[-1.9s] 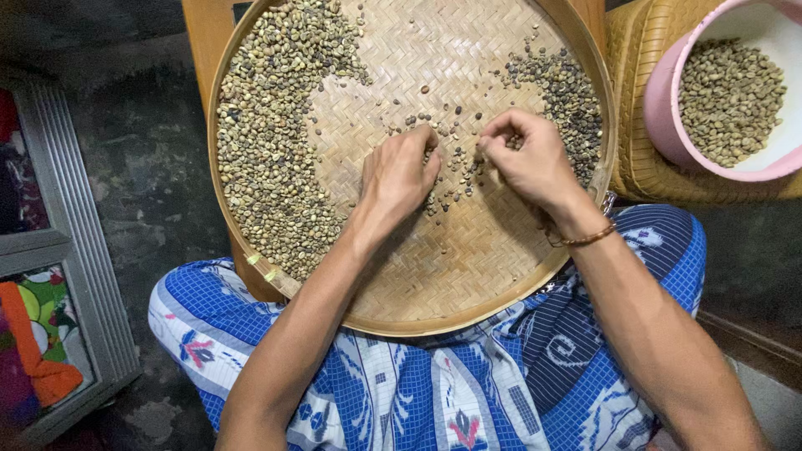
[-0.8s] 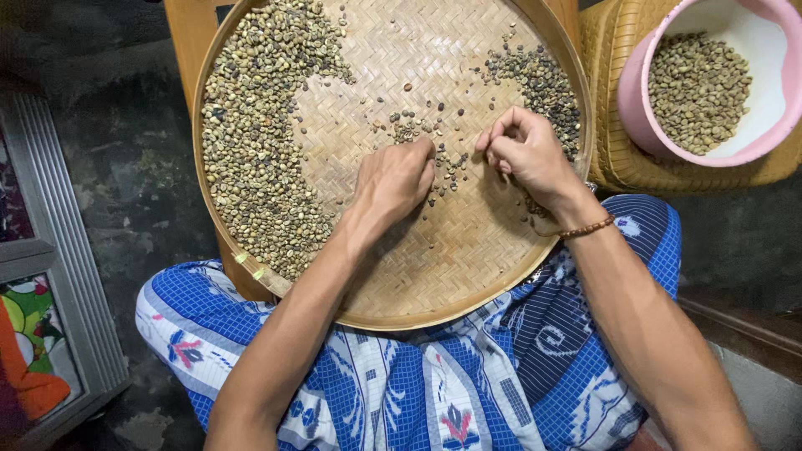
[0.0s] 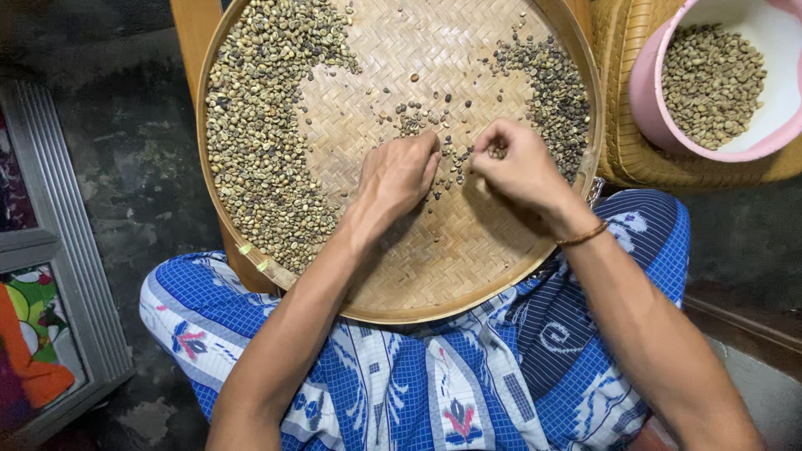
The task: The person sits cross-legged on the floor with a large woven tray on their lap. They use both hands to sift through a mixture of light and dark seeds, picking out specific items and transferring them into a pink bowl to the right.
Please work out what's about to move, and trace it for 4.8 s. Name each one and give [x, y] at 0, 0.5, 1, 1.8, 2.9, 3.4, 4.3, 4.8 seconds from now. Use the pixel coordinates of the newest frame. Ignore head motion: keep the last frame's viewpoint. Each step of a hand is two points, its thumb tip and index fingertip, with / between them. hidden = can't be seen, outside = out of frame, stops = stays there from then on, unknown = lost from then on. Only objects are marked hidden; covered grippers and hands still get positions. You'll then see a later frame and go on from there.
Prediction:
handful of pale coffee beans: hidden [426, 141] [435, 154] hidden [415, 154] [420, 159] [432, 154] [731, 67]
handful of pale coffee beans: [497, 150] [481, 156] [493, 148] [475, 157] [480, 171] [491, 141] [509, 158] outside
left hand: [432, 149]/[427, 156] [436, 144]/[437, 143] [439, 152]/[435, 155] [440, 154]/[436, 155] [421, 155]/[424, 161] [419, 165]/[420, 167] [439, 128]/[446, 141] [780, 3]/[775, 29]
right hand: [477, 159]/[478, 156] [466, 160]/[472, 157] [469, 151]/[471, 145] [457, 159]/[465, 151] [464, 179]/[463, 175] [471, 157]/[468, 160] [487, 171]/[489, 176] [785, 108]/[770, 110]

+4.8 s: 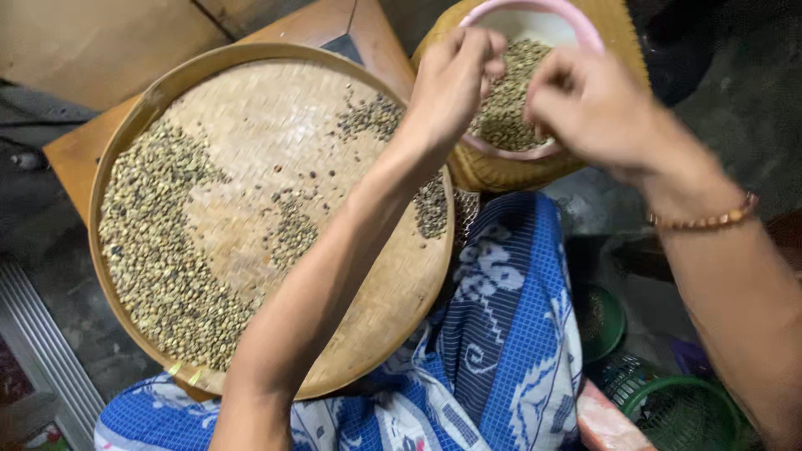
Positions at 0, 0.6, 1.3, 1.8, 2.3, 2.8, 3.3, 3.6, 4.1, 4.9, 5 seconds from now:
handful of pale coffee beans: hidden hidden hidden hidden hidden hidden hidden [280, 211] [259, 212] [257, 204] [257, 205]
handful of pale coffee beans: hidden hidden hidden hidden hidden hidden [324, 171] [310, 183] [334, 165] [314, 172] [329, 159]
left hand: [483, 30]/[502, 44] [390, 54]/[415, 59] [247, 227]/[256, 228] [287, 232]/[282, 230] [278, 199]/[276, 197] [285, 205]/[283, 198] [284, 206]/[283, 204] [288, 207]/[285, 202] [283, 211]/[280, 208] [266, 201]/[267, 198] [277, 202]/[276, 201]
right hand: [535, 102]/[527, 107] [430, 104]/[428, 99] [290, 290]/[277, 225] [299, 271]/[292, 205] [299, 190]/[294, 181] [298, 192]/[300, 183] [305, 179]/[306, 171] [298, 185]/[297, 178] [319, 153]/[320, 149] [301, 175]/[303, 174] [311, 163]/[312, 163]

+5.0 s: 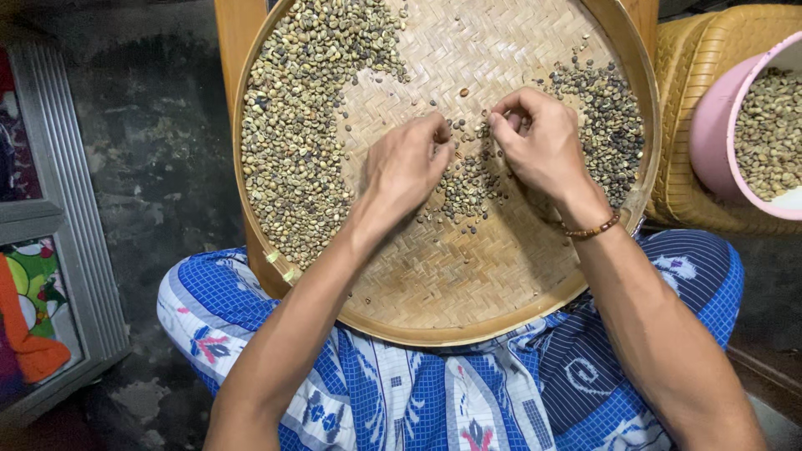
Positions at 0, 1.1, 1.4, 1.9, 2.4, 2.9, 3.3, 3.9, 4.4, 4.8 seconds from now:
handful of pale coffee beans: [420, 135] [415, 149] [417, 149] [416, 148] [415, 146] [415, 144] [412, 142] [417, 145] [422, 148] [434, 171]
handful of pale coffee beans: [520, 124] [497, 149] [488, 153] [524, 142] [502, 138] [481, 144] [486, 150] [483, 149] [518, 126] [504, 131]
left hand: [445, 143]/[441, 141] [432, 150]/[433, 154] [436, 152]/[439, 149] [443, 154]/[445, 155] [430, 141]/[426, 143] [426, 151]/[424, 148] [424, 146]/[423, 140] [424, 150]/[427, 148] [424, 147]/[428, 148] [443, 173]/[441, 168]
right hand: [498, 119]/[496, 118] [480, 153]/[482, 149] [475, 150]/[484, 148] [517, 119]/[521, 113] [487, 134]/[489, 133] [465, 145]/[471, 140] [469, 148]/[474, 144] [470, 146]/[479, 140] [493, 122]/[491, 120] [493, 128]/[492, 129]

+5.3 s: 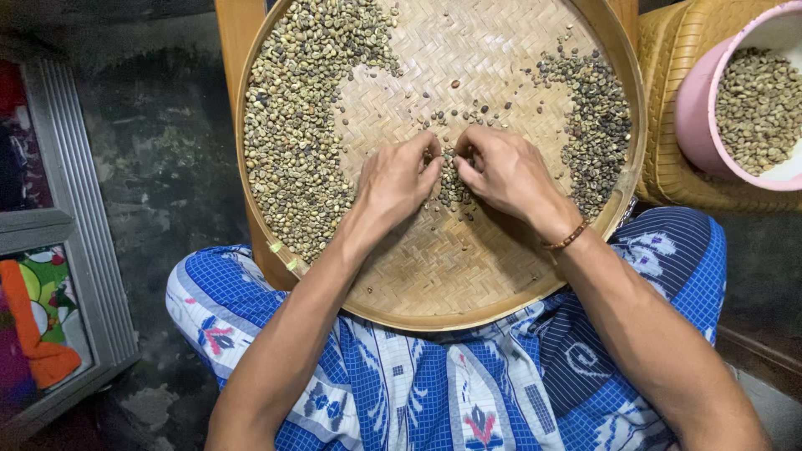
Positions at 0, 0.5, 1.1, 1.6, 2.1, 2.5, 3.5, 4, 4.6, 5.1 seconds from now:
handful of pale coffee beans: [427, 158] [421, 155] [413, 150] [428, 155] [411, 140] hidden hidden [405, 171] [393, 165] hidden
handful of pale coffee beans: [472, 157] [521, 156] [498, 149] [491, 153] [527, 146] [519, 143] [514, 130] [477, 165] [469, 173] [505, 138]
left hand: [432, 160]/[431, 157] [440, 160]/[436, 174] [421, 128]/[429, 133] [430, 155]/[434, 153] [428, 142]/[433, 136] [438, 143]/[439, 148] [418, 168]/[413, 167] [416, 178]/[415, 167] [397, 141]/[402, 153] [431, 181]/[419, 180]
right hand: [460, 162]/[467, 154] [519, 133]/[518, 131] [487, 150]/[481, 149] [475, 154]/[477, 148] [514, 124]/[522, 126] [497, 149]/[496, 144] [526, 116]/[529, 120] [462, 164]/[466, 162] [453, 174]/[459, 169] [481, 144]/[478, 141]

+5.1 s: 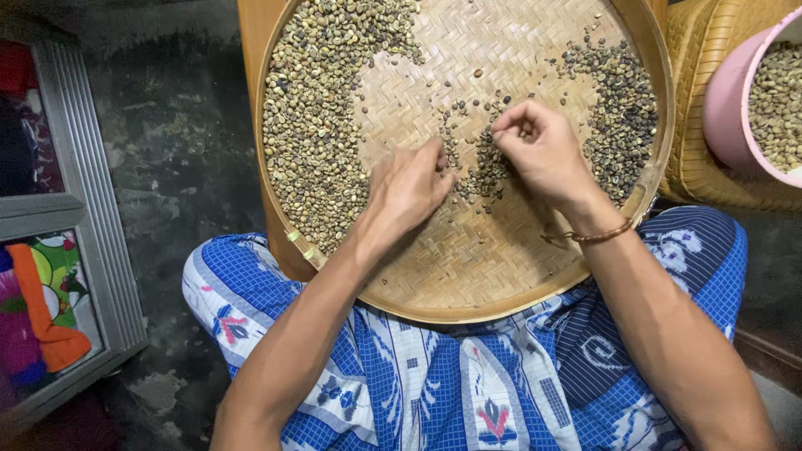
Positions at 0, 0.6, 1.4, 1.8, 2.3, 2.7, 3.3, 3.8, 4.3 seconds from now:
handful of pale coffee beans: hidden hidden hidden [412, 150] [415, 146] [418, 143] [423, 147] [421, 136] [423, 141]
handful of pale coffee beans: [525, 129] [477, 157] [532, 125] [489, 147] [514, 142] [472, 148] [506, 130] [474, 140] [482, 133]
left hand: [447, 172]/[434, 169] [443, 157]/[443, 152] [431, 156]/[431, 169] [423, 121]/[428, 129] [429, 150]/[430, 157] [426, 148]/[423, 144] [429, 145]/[428, 148] [429, 139]/[431, 137] [432, 137]/[434, 138]
right hand: [500, 135]/[497, 132] [468, 159]/[467, 147] [503, 125]/[508, 117] [477, 144]/[482, 141] [499, 121]/[497, 118] [460, 146]/[462, 139] [499, 103]/[500, 107] [464, 140]/[463, 135] [470, 130]/[474, 133]

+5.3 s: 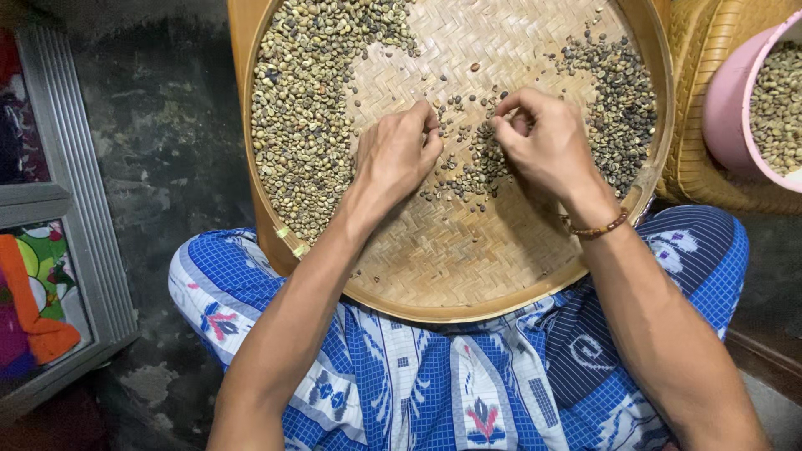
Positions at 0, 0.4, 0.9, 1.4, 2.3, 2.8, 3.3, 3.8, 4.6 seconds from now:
handful of pale coffee beans: [417, 137] [415, 137] hidden hidden hidden [424, 187] [428, 181] [431, 175] [434, 161]
handful of pale coffee beans: [520, 123] [485, 134] [489, 134] [518, 125] [511, 182] [524, 173] [538, 165] [501, 189] [501, 186]
left hand: [425, 133]/[426, 135] [422, 112]/[421, 116] [441, 122]/[443, 120] [431, 130]/[437, 126] [459, 187]/[452, 184] [436, 167]/[436, 170] [472, 198]/[470, 201] [441, 154]/[444, 161] [452, 161]/[456, 162]
right hand: [501, 119]/[498, 113] [473, 127]/[471, 125] [475, 132]/[483, 129] [495, 130]/[497, 129] [492, 187]/[492, 178] [473, 200]/[479, 189] [511, 172]/[508, 172] [486, 189]/[492, 185] [488, 188]/[490, 178]

